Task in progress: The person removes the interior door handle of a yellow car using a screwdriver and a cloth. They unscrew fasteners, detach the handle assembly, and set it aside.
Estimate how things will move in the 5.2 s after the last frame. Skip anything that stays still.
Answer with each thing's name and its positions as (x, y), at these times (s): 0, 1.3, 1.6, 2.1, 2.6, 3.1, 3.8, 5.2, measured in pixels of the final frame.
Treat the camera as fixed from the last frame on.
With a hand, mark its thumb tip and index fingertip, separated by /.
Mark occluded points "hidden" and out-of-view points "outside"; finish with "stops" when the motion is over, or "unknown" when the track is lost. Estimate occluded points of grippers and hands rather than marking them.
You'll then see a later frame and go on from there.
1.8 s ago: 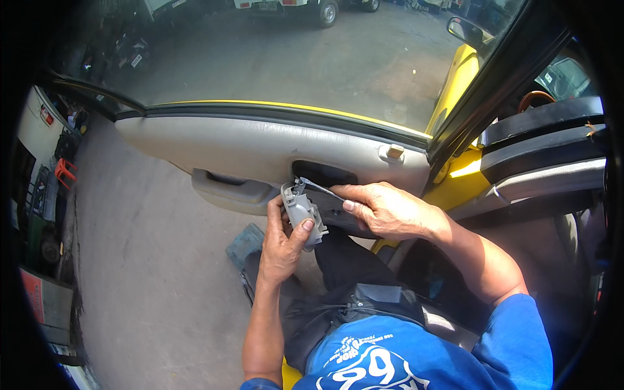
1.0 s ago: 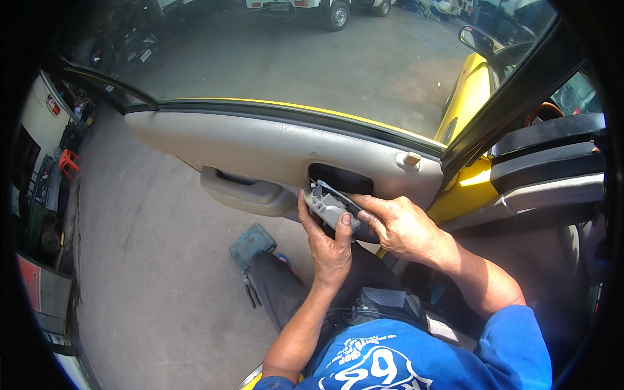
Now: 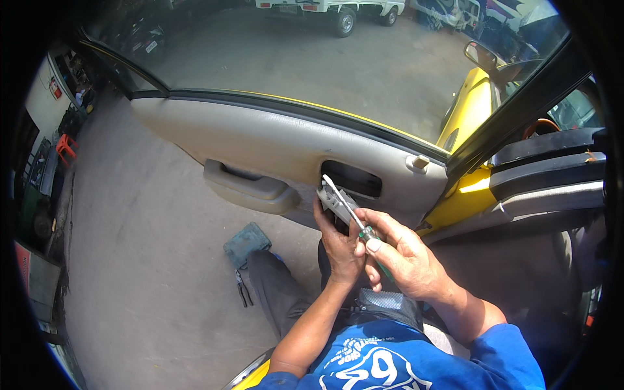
green-handled flat screwdriver: (365, 232) (300, 223) (293, 221) (288, 201) (289, 202) (287, 200) (289, 215) (287, 202)
left hand: (362, 213)/(318, 196) (305, 221)/(308, 217) (297, 222)/(297, 204) (281, 209)/(291, 195) (291, 210)/(295, 197) (294, 199)/(291, 197) (299, 195)/(297, 214) (303, 192)/(289, 208)
right hand: (369, 248)/(354, 216) (348, 241)/(362, 205) (356, 239)/(351, 213) (356, 242)/(348, 218) (352, 241)/(347, 219) (347, 246)/(342, 221) (349, 239)/(346, 222) (359, 238)/(356, 210)

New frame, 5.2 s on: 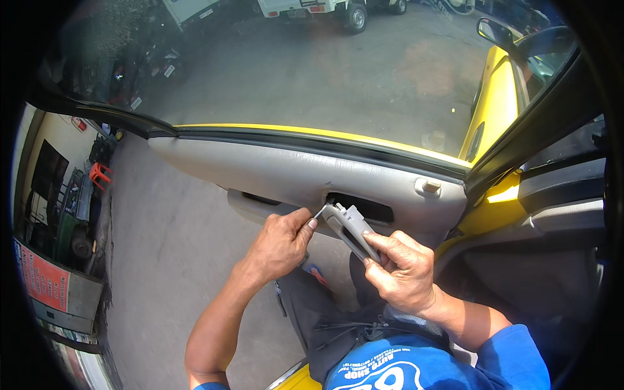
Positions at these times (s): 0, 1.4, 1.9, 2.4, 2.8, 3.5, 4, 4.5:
gray interior door handle assembly: (352, 231) (351, 233) (351, 233) (347, 232) (341, 231) (334, 234) (339, 238) (341, 232)
green-handled flat screwdriver: (300, 231) (296, 244) (291, 236) (291, 236) (286, 225) (307, 252) (342, 286) (380, 276)
left hand: (315, 220)/(303, 235) (333, 223)/(308, 236) (337, 220)/(309, 240) (331, 209)/(305, 239) (305, 215)/(300, 238) (307, 233)/(311, 225) (330, 240)/(347, 237) (334, 239)/(349, 236)
right hand: (374, 263)/(368, 237) (358, 268)/(353, 246) (361, 267)/(351, 247) (363, 263)/(350, 245) (349, 270)/(341, 246) (335, 286)/(330, 253) (345, 285)/(356, 271) (387, 289)/(384, 272)

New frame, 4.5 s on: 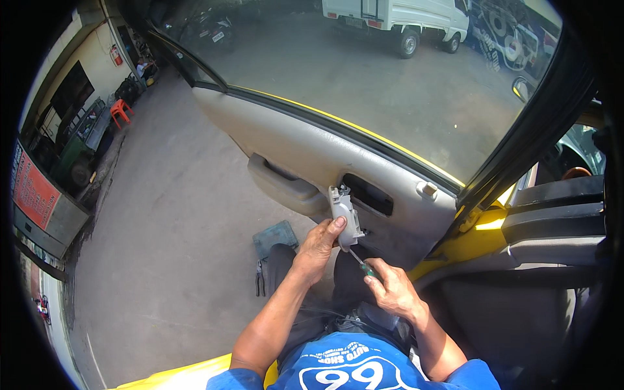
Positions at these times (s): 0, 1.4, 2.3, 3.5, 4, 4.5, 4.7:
gray interior door handle assembly: (344, 215) (349, 216) (344, 219) (358, 213) (350, 211) (352, 215) (348, 217)
green-handled flat screwdriver: (365, 267) (386, 215) (378, 223) (375, 221) (357, 230) (345, 252) (333, 247)
left hand: (338, 217)/(348, 224) (355, 217)/(332, 189) (344, 212)/(331, 189) (374, 224)/(340, 191) (355, 230)/(340, 205) (346, 226)/(348, 239) (327, 222)/(339, 236)
right hand: (368, 281)/(369, 266) (383, 226)/(387, 218) (378, 234)/(379, 226) (375, 237)/(385, 199) (357, 257)/(363, 225) (345, 270)/(349, 229) (343, 267)/(362, 223)

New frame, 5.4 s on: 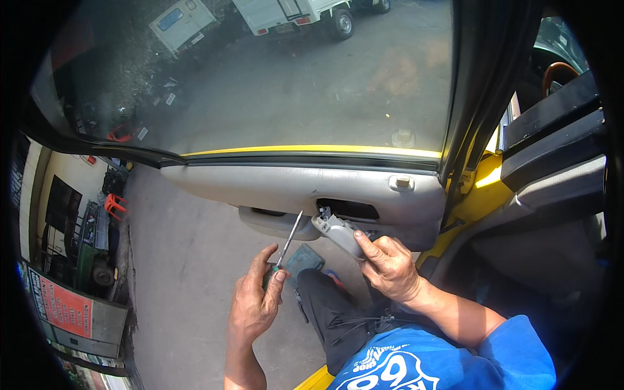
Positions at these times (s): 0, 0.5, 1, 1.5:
green-handled flat screwdriver: (276, 266) (277, 240) (283, 232) (279, 237)
left hand: (286, 274)/(276, 253) (287, 248)/(283, 235) (287, 240)/(295, 229) (278, 243)/(282, 235)

